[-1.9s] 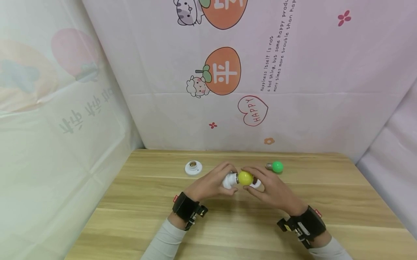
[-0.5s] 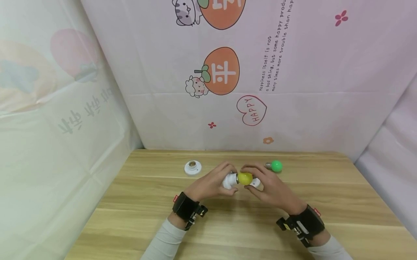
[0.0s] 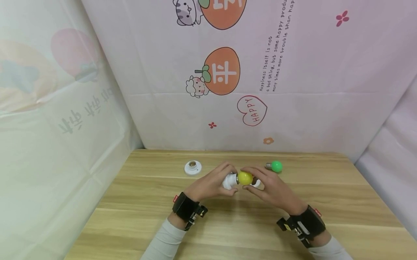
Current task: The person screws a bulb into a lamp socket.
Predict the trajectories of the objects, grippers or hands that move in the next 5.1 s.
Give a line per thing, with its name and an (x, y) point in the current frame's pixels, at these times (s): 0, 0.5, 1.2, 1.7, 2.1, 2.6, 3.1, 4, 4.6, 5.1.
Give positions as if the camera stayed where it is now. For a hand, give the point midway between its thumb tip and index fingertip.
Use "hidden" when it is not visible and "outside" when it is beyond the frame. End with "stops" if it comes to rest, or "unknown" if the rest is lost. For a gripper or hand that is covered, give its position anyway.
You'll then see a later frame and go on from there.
yellow light bulb: (244, 178) (245, 179) (246, 180) (246, 180) (246, 180) (244, 177) (240, 176) (235, 176) (234, 174) (232, 174)
right hand: (247, 180) (247, 181) (247, 182) (247, 183) (248, 183) (246, 178) (243, 178) (237, 177) (235, 175) (234, 173)

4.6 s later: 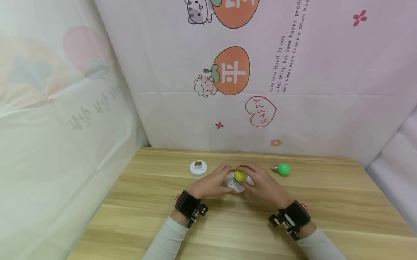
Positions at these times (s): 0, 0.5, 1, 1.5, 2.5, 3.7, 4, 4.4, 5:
left hand: (240, 183) (239, 179) (238, 178) (238, 178) (237, 179) (232, 175) (227, 172) (222, 170) (215, 167)
right hand: (242, 177) (241, 175) (240, 174) (240, 175) (253, 167) (277, 167) (279, 168) (283, 169) (282, 170)

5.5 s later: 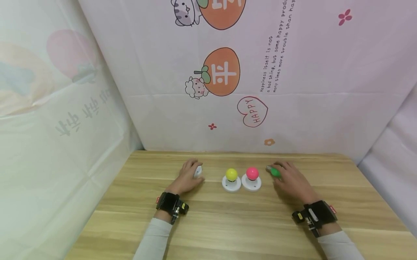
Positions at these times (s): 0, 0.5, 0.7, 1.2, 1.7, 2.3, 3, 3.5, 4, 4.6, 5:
green light bulb: (275, 172) (275, 173) (275, 174) (276, 174) (275, 173) (275, 171) (271, 169) (268, 168) (266, 168) (263, 169) (261, 170)
white lamp socket: (197, 171) (197, 171) (197, 172) (197, 173) (198, 173) (199, 171) (204, 171) (207, 171) (210, 172) (213, 174) (215, 176)
left hand: (207, 170) (205, 170) (204, 172) (203, 174) (204, 174) (207, 173) (212, 173) (215, 173) (219, 174) (222, 176) (225, 178)
right hand: (277, 172) (276, 173) (277, 173) (277, 174) (277, 173) (275, 171) (272, 169) (270, 168) (268, 168) (266, 169) (264, 169)

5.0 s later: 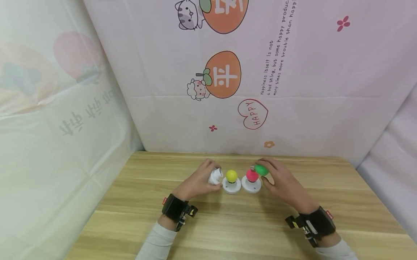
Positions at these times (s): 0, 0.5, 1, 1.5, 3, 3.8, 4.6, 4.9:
green light bulb: (261, 170) (258, 171) (254, 173) (251, 175) (243, 182) stops
white lamp socket: (216, 176) (218, 178) (220, 180) (223, 181) (227, 185) stops
left hand: (225, 179) (227, 180) (229, 182) (232, 183) (237, 187) stops
right hand: (263, 171) (260, 172) (257, 175) (254, 176) (246, 183) stops

